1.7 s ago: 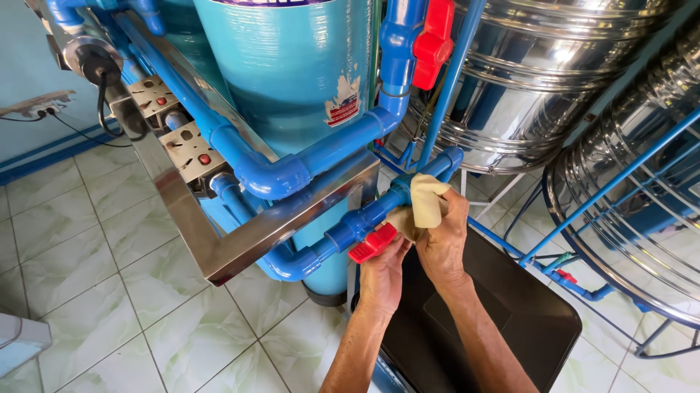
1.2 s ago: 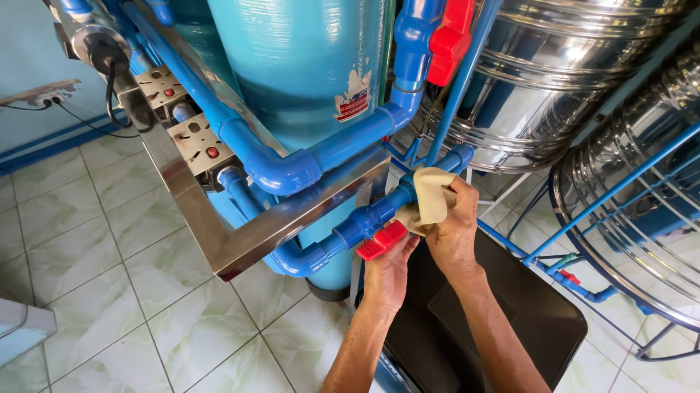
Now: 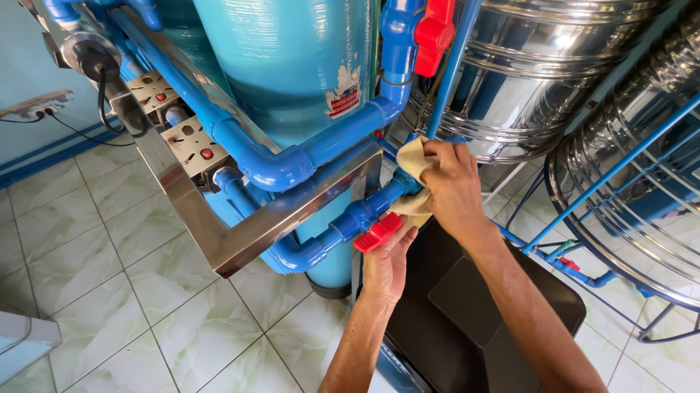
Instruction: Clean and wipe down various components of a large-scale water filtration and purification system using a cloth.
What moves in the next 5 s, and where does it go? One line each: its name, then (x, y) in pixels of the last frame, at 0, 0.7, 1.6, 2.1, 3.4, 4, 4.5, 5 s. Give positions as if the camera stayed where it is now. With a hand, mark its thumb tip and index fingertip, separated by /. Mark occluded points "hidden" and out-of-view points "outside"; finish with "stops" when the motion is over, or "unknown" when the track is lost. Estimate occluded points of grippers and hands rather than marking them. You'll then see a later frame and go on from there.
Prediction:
pale yellow cloth: (413, 180) (415, 179) (419, 213) (424, 193) (429, 176) (423, 203) (410, 209) (427, 197)
left hand: (400, 224)/(388, 208) (399, 222)/(388, 207) (370, 217)/(383, 202) (367, 212)/(382, 199) (376, 205)/(383, 197) (368, 202)/(385, 186) (365, 216)/(379, 193) (365, 224)/(375, 204)
right hand: (427, 189)/(426, 182) (423, 186)/(420, 169) (409, 225)/(419, 201) (427, 203)/(422, 178) (431, 182)/(420, 152) (421, 213)/(423, 196) (430, 181)/(406, 179) (431, 193)/(425, 188)

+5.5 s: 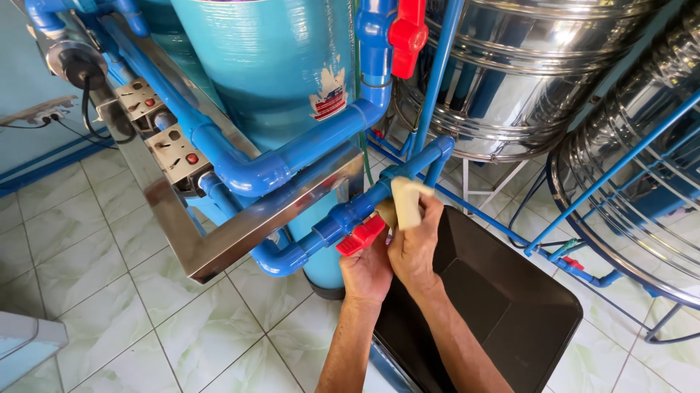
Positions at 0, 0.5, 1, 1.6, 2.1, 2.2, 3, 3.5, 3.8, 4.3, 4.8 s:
pale yellow cloth: (405, 203) (383, 194) (377, 199) (391, 196) (391, 215) (394, 232) (385, 262) (366, 276) (359, 276) (387, 283) (363, 282)
left hand: (356, 231)/(368, 212) (347, 231)/(359, 213) (346, 236)/(360, 213) (347, 231)/(363, 212) (348, 243)/(356, 226) (346, 253)/(349, 231) (347, 298)/(344, 254) (324, 306)/(330, 258) (326, 308)/(332, 260) (320, 307)/(329, 258) (314, 304)/(332, 257)
right hand: (403, 218)/(397, 192) (391, 220)/(381, 208) (384, 225)/(384, 221) (405, 219)/(395, 206) (385, 227)/(375, 206) (388, 236)/(388, 219) (409, 259)/(400, 250) (389, 293)/(363, 273) (380, 293)/(357, 271) (398, 280)/(403, 257) (366, 281)/(370, 260)

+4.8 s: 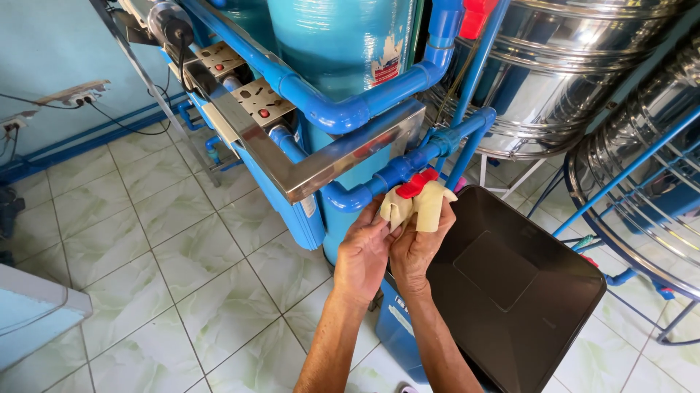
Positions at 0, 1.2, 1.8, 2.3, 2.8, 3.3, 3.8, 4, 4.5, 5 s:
right hand: (417, 213)/(424, 192) (419, 217)/(424, 191) (422, 216)/(433, 201) (435, 219)/(439, 195) (438, 214)/(435, 194) (422, 214)/(432, 201) (421, 221)/(425, 205) (430, 229)/(430, 207) (428, 219)/(433, 194) (419, 215)/(428, 200)

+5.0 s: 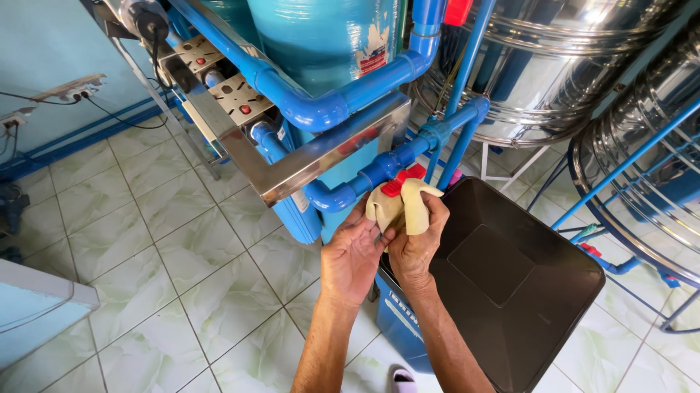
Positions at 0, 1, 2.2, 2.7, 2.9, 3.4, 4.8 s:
pale yellow cloth: (402, 206) (403, 216) (376, 238) (393, 233) (403, 226) (417, 200) (334, 288)
left hand: (358, 221)/(371, 188) (363, 222)/(375, 189) (321, 235)/(335, 204) (334, 238)/(351, 201) (348, 233)/(357, 200) (388, 236)/(389, 202) (302, 245)/(312, 241)
right hand: (403, 210)/(411, 195) (415, 219)/(418, 206) (402, 230)/(394, 207) (431, 209)/(411, 194) (432, 205)/(418, 192) (437, 190)/(430, 183) (376, 305)/(362, 289)

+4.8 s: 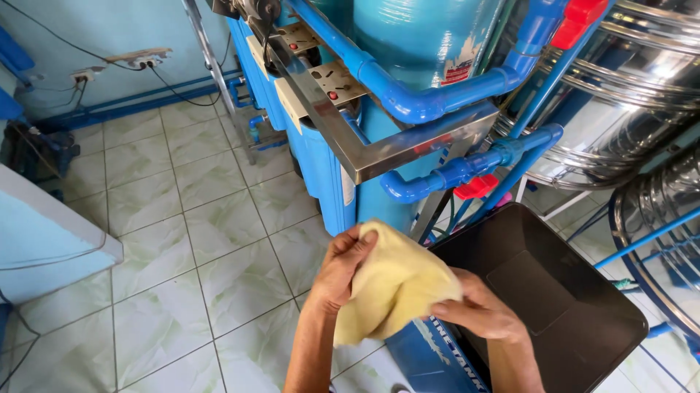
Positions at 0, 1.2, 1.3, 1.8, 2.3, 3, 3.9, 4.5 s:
pale yellow cloth: (394, 284) (461, 222) (455, 213) (458, 212) (459, 246) (408, 230) (423, 254) (444, 232)
left hand: (370, 236)/(379, 235) (464, 276)/(471, 239) (468, 263)/(478, 239) (472, 252)/(480, 240) (448, 271)/(458, 257) (396, 238)/(396, 222) (397, 239)/(406, 232) (409, 242)/(414, 232)
right hand: (435, 308)/(419, 291) (468, 207)/(459, 188) (458, 207)/(441, 192) (457, 207)/(442, 192) (461, 246)/(448, 226) (433, 200)/(427, 193) (446, 223)/(429, 215) (454, 224)/(465, 199)

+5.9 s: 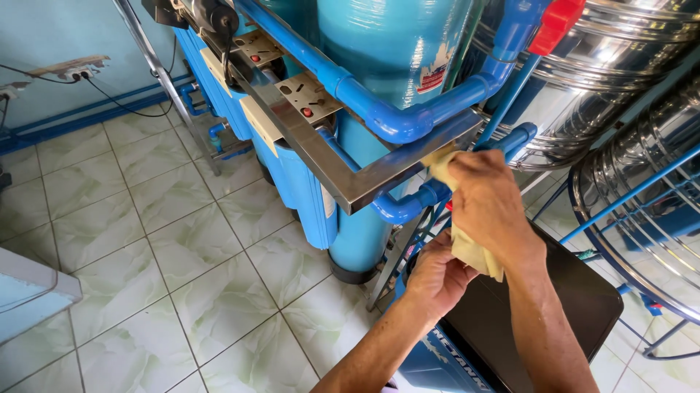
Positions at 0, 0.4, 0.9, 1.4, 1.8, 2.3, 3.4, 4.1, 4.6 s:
pale yellow cloth: (462, 224) (442, 218) (411, 221) (388, 266) (358, 240) (371, 229) (394, 208) (396, 246) (409, 231)
left hand: (465, 242)/(466, 228) (438, 235)/(438, 221) (371, 226)/(384, 218) (353, 249)/(353, 239) (343, 258)/(334, 242) (364, 243)/(353, 228) (405, 225)/(398, 204) (397, 237)/(387, 230) (372, 234)/(383, 218)
right hand: (455, 193)/(443, 172) (446, 197)/(430, 175) (390, 253)/(396, 217) (419, 255)/(415, 233) (378, 221)/(374, 198) (384, 209)/(384, 192) (398, 207)/(375, 200) (403, 248)/(391, 229) (407, 246)/(409, 215)

